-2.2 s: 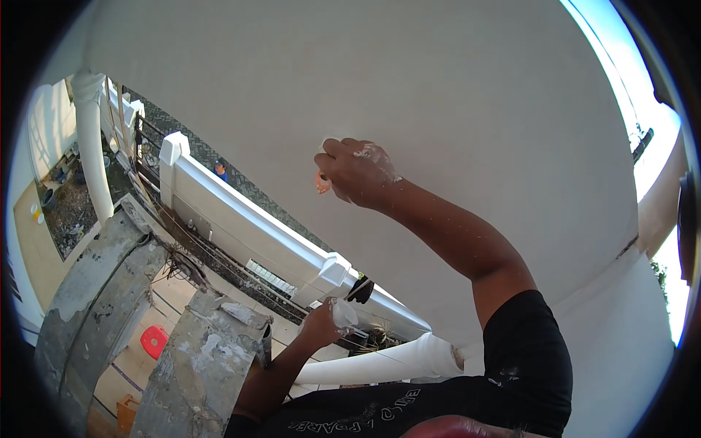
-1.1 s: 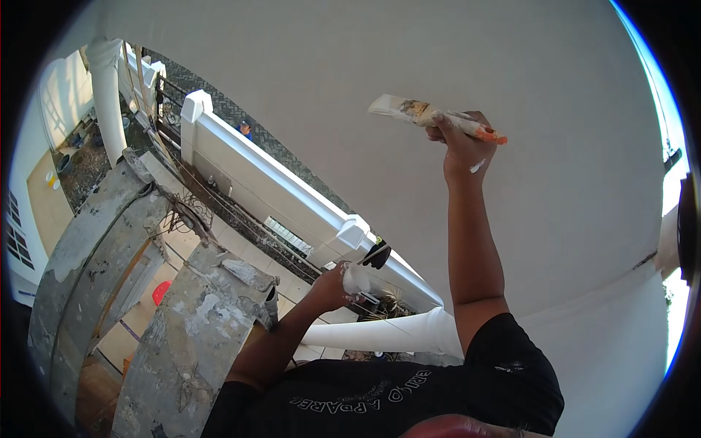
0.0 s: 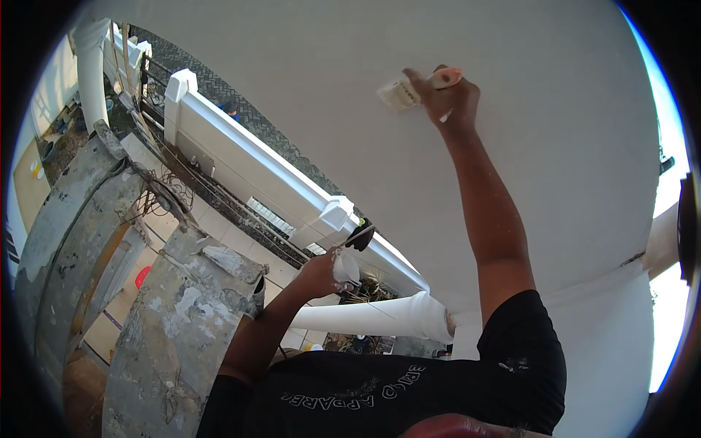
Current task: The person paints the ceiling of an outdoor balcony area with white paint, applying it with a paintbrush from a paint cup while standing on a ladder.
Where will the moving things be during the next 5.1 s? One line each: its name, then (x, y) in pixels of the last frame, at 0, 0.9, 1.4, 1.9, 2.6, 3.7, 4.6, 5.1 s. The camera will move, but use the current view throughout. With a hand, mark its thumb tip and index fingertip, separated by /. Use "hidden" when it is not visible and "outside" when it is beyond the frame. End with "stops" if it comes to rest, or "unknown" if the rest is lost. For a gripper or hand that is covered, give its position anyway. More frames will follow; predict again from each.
paintbrush with orange handle: (418, 88) (590, 35) (530, 175) (439, 308) (421, 302) (430, 327) (408, 317) (382, 292)
plastic paint cup: (345, 269) (345, 267) (372, 241) (366, 250) (361, 287) (349, 291) (362, 293) (348, 278)
left hand: (351, 291)/(340, 253) (351, 289)/(340, 254) (389, 267)/(365, 218) (378, 282)/(364, 228) (373, 314)/(364, 266) (356, 318)/(354, 282) (358, 309)/(379, 278) (346, 287)/(359, 258)
right hand: (405, 76)/(430, 88) (588, 23)/(598, 44) (544, 173)/(541, 166) (437, 330)/(441, 318) (434, 306)/(432, 300) (425, 337)/(435, 332) (405, 331)/(413, 314) (398, 289)/(388, 286)

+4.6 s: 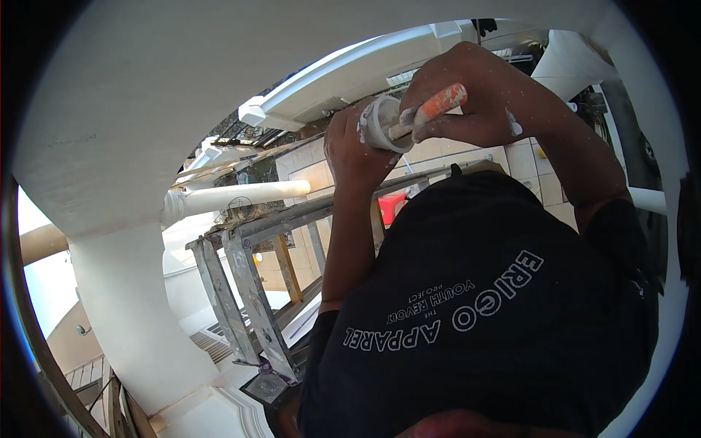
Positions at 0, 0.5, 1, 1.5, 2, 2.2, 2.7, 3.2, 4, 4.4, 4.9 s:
paintbrush with orange handle: (410, 122) (413, 97) (412, 56) outside hidden (75, 47) hidden hidden (187, 67) (64, 78) (76, 109)
plastic paint cup: (383, 124) (365, 122) (319, 112) (295, 117) (299, 115) (302, 112) (299, 114) (297, 115) (299, 111) stops
left hand: (407, 136)/(376, 99) (385, 124)/(344, 105) (354, 109)/(313, 100) (318, 109)/(296, 106) (319, 107)/(296, 108) (322, 108)/(299, 108) (319, 106)/(296, 110) (316, 108)/(293, 108) (317, 110)/(292, 109) (320, 107)/(298, 108) (325, 107)/(299, 107)
right hand: (429, 138)/(414, 111) (425, 78)/(417, 82) (429, 39)/(424, 46) unknown

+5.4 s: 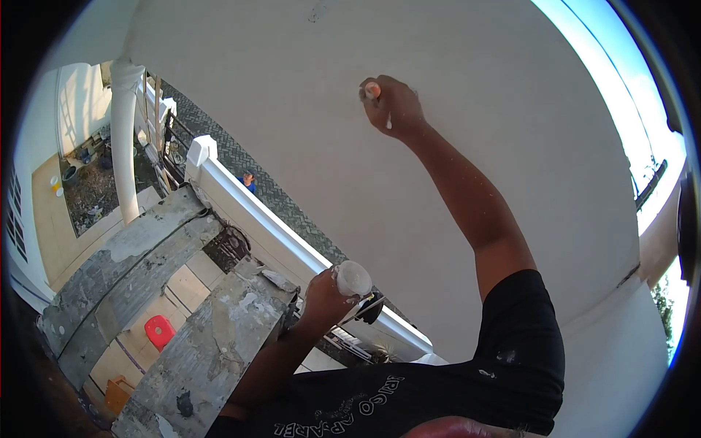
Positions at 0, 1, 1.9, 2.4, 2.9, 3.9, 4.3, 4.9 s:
paintbrush with orange handle: (370, 92) (376, 94) (429, 355) (410, 342) (410, 299) (331, 166) (276, 162) (309, 177)
plastic paint cup: (353, 279) (352, 280) (363, 276) (476, 169) (300, 190) (234, 191) (230, 187) (242, 162)
left hand: (364, 297)/(350, 274) (360, 297)/(348, 274) (367, 294)/(369, 272) (505, 189)/(475, 157) (316, 238)/(312, 173) (245, 220)/(247, 156) (240, 216)/(241, 151) (252, 195)/(242, 129)
right hand: (371, 98)/(367, 95) (369, 109)/(368, 106) (430, 355)/(434, 353) (408, 341)/(412, 339) (410, 301)/(413, 300) (311, 189)/(340, 156) (266, 182)/(281, 151) (335, 171)/(324, 173)

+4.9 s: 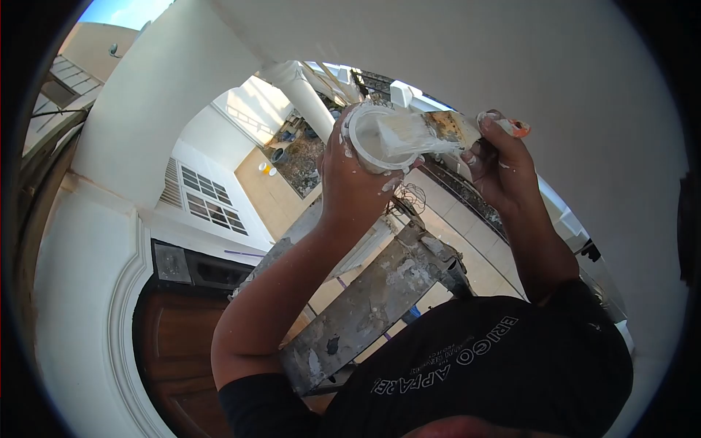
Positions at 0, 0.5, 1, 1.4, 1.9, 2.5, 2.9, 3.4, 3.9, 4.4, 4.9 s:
paintbrush with orange handle: (458, 130) outside hidden (464, 21) hidden hidden outside outside hidden hidden hidden
plastic paint cup: (380, 138) (361, 99) (378, 104) (387, 108) (383, 108) (385, 107) (383, 107) stops
left hand: (406, 163)/(362, 110) (387, 123)/(362, 82) (411, 130)/(373, 81) (419, 137)/(376, 85) (414, 136)/(376, 86) (413, 137)/(377, 87) (414, 138)/(377, 86) (411, 130)/(373, 82) (411, 135)/(376, 85) (414, 141)/(380, 89) (405, 137)/(374, 85)
right hand: (484, 116)/(477, 120) outside unknown

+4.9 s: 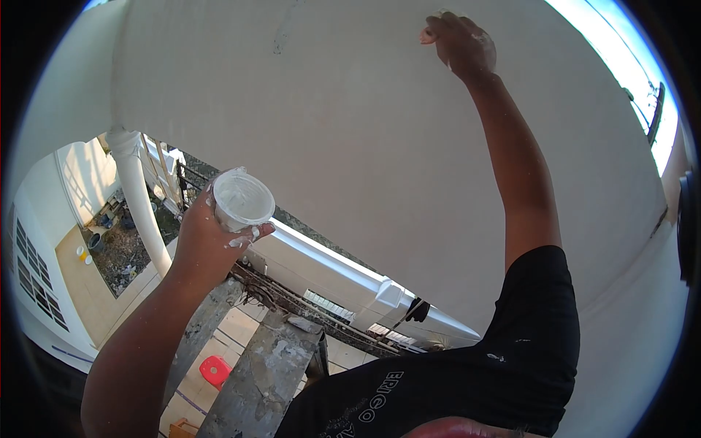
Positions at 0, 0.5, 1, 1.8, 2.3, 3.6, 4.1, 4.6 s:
paintbrush with orange handle: (433, 33) (407, 145) (363, 219) (431, 297) (430, 345) (431, 370) (440, 371) (447, 302)
plastic paint cup: (242, 200) (251, 213) (284, 240) (260, 240) (312, 259) hidden hidden (271, 211)
left hand: (264, 230)/(242, 178) (270, 243)/(249, 192) (317, 268)/(294, 230) (280, 245)/(269, 223) (376, 233)/(321, 189) (423, 272)/(377, 262) (310, 222)/(255, 211) (301, 229)/(267, 195)
right hand: (439, 33)/(431, 23) (415, 135)/(413, 133) (355, 232)/(384, 225) (437, 302)/(444, 292) (437, 346)/(437, 344) (435, 370)/(438, 366) (447, 371)/(445, 368) (461, 303)/(457, 295)

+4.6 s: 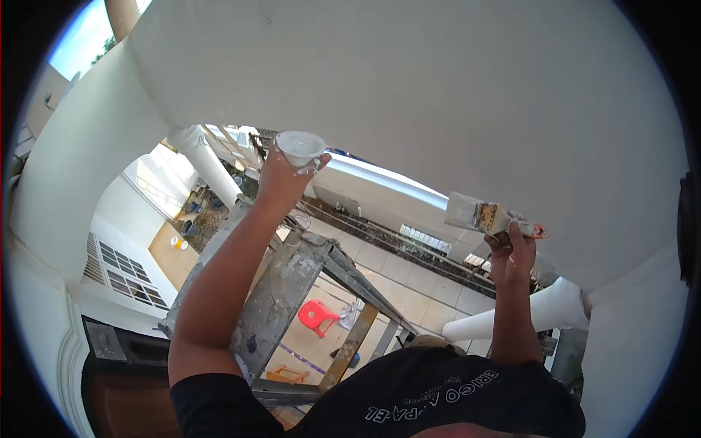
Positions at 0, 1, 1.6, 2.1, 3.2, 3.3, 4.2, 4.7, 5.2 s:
paintbrush with orange handle: (498, 220) (373, 99) (317, 138) (360, 110) (308, 41) outside (323, 65) (322, 5) (342, 47)
plastic paint cup: (300, 150) (309, 145) (321, 160) (314, 149) (337, 157) (337, 158) (346, 168) stops
left hand: (328, 158)/(295, 138) (338, 163)/(300, 124) (336, 175)/(314, 132) (334, 171)/(310, 140) (350, 186)/(332, 154) (350, 186)/(334, 155) (354, 204)/(345, 167) stops
right hand: (513, 222)/(511, 213) (392, 97)/(392, 70) (322, 151)/(312, 132) (367, 91)/(366, 95) (314, 39)/(305, 37) outside (322, 72)/(322, 66) (327, 4)/(317, 5) (338, 56)/(343, 49)

